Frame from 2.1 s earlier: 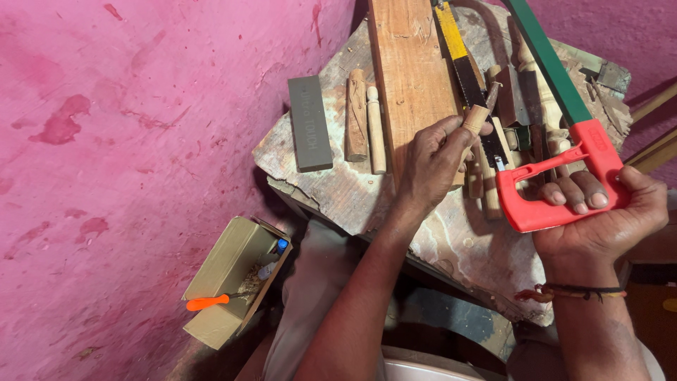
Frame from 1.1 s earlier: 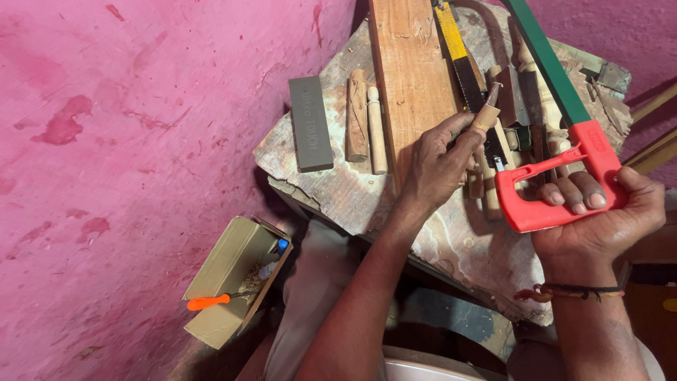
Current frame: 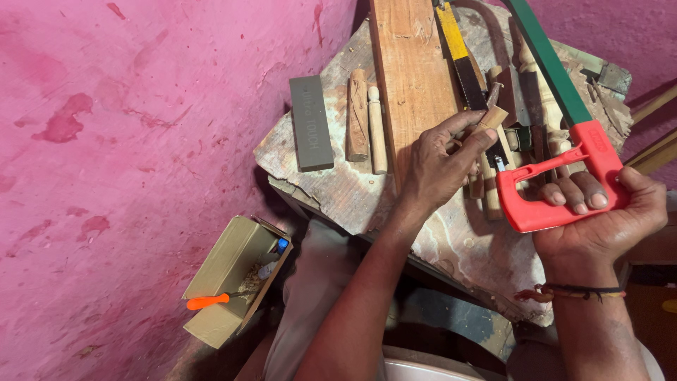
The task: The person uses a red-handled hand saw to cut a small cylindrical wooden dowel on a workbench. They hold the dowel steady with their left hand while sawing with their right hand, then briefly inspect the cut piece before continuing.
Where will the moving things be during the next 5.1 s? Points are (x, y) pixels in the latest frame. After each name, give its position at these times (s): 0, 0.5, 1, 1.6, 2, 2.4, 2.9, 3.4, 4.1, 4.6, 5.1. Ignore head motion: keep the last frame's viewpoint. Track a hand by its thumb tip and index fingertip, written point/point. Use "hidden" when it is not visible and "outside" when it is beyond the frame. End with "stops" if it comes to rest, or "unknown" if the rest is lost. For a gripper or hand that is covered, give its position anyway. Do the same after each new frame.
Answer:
hacksaw with red handle and green frame: (588, 137) (589, 137) (589, 136) (590, 135) (606, 127) (608, 117) (580, 117) (569, 119) (561, 120) (549, 130) (551, 125)
small cylindrical wooden dowel: (488, 124) (425, 95) (466, 128) (467, 138) (463, 139) (460, 137) (458, 134) stops
left hand: (493, 135)/(490, 118) (437, 100)/(430, 67) (457, 145)/(469, 116) (451, 147)/(468, 125) (456, 151)/(453, 129) (456, 149)/(455, 125) (457, 145)/(457, 123) (455, 145)/(450, 113) (455, 145)/(447, 114) (454, 145)/(454, 120) (456, 143)/(458, 119)
right hand: (637, 170)/(587, 147) (633, 173)/(592, 158) (634, 173)/(593, 156) (637, 175)/(594, 157) (653, 183)/(607, 167) (647, 184)/(616, 118) (604, 185)/(599, 107) (595, 194)/(588, 127) (585, 194)/(585, 129) (555, 203)/(580, 141) (570, 197)/(582, 135)

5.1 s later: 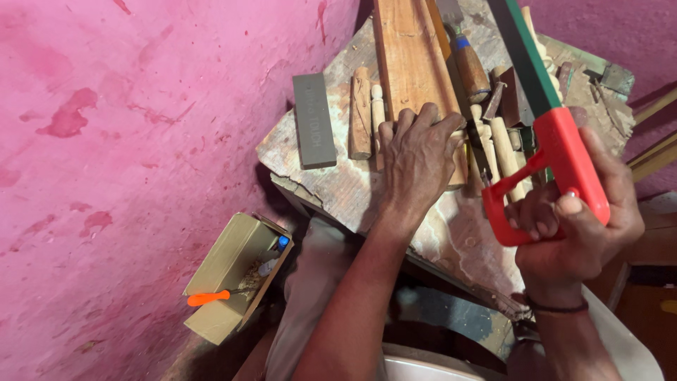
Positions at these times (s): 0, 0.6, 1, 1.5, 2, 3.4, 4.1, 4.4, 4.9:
hacksaw with red handle and green frame: (554, 125) (547, 112) (551, 117) (555, 118) (551, 117) (551, 127) stops
left hand: (458, 142)/(460, 119) (458, 144)/(460, 118) (456, 142)/(457, 117) (456, 144)/(460, 118) (456, 143)/(459, 118) (450, 144)/(441, 118) stops
right hand: (572, 197)/(585, 136) (562, 181)/(580, 120) (571, 192)/(584, 129) (573, 195)/(586, 130) (569, 191)/(583, 131) (569, 200)/(583, 138) (563, 191)/(580, 131) (570, 199)/(580, 140) (565, 195)/(582, 133)

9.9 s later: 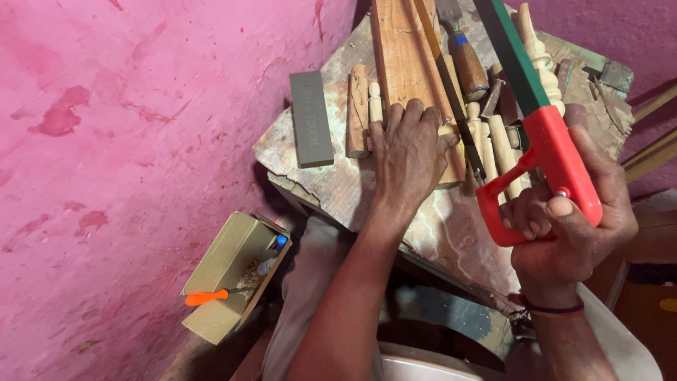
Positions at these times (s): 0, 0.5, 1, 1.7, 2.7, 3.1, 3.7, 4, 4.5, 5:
right hand: (561, 194)/(576, 135) (566, 197)/(583, 134) (565, 196)/(582, 129) (563, 188)/(580, 124) (569, 197)/(582, 133) (561, 188)/(578, 127) (563, 198)/(580, 132) (562, 178)/(577, 120) (572, 189)/(579, 130) (565, 179)/(578, 124)

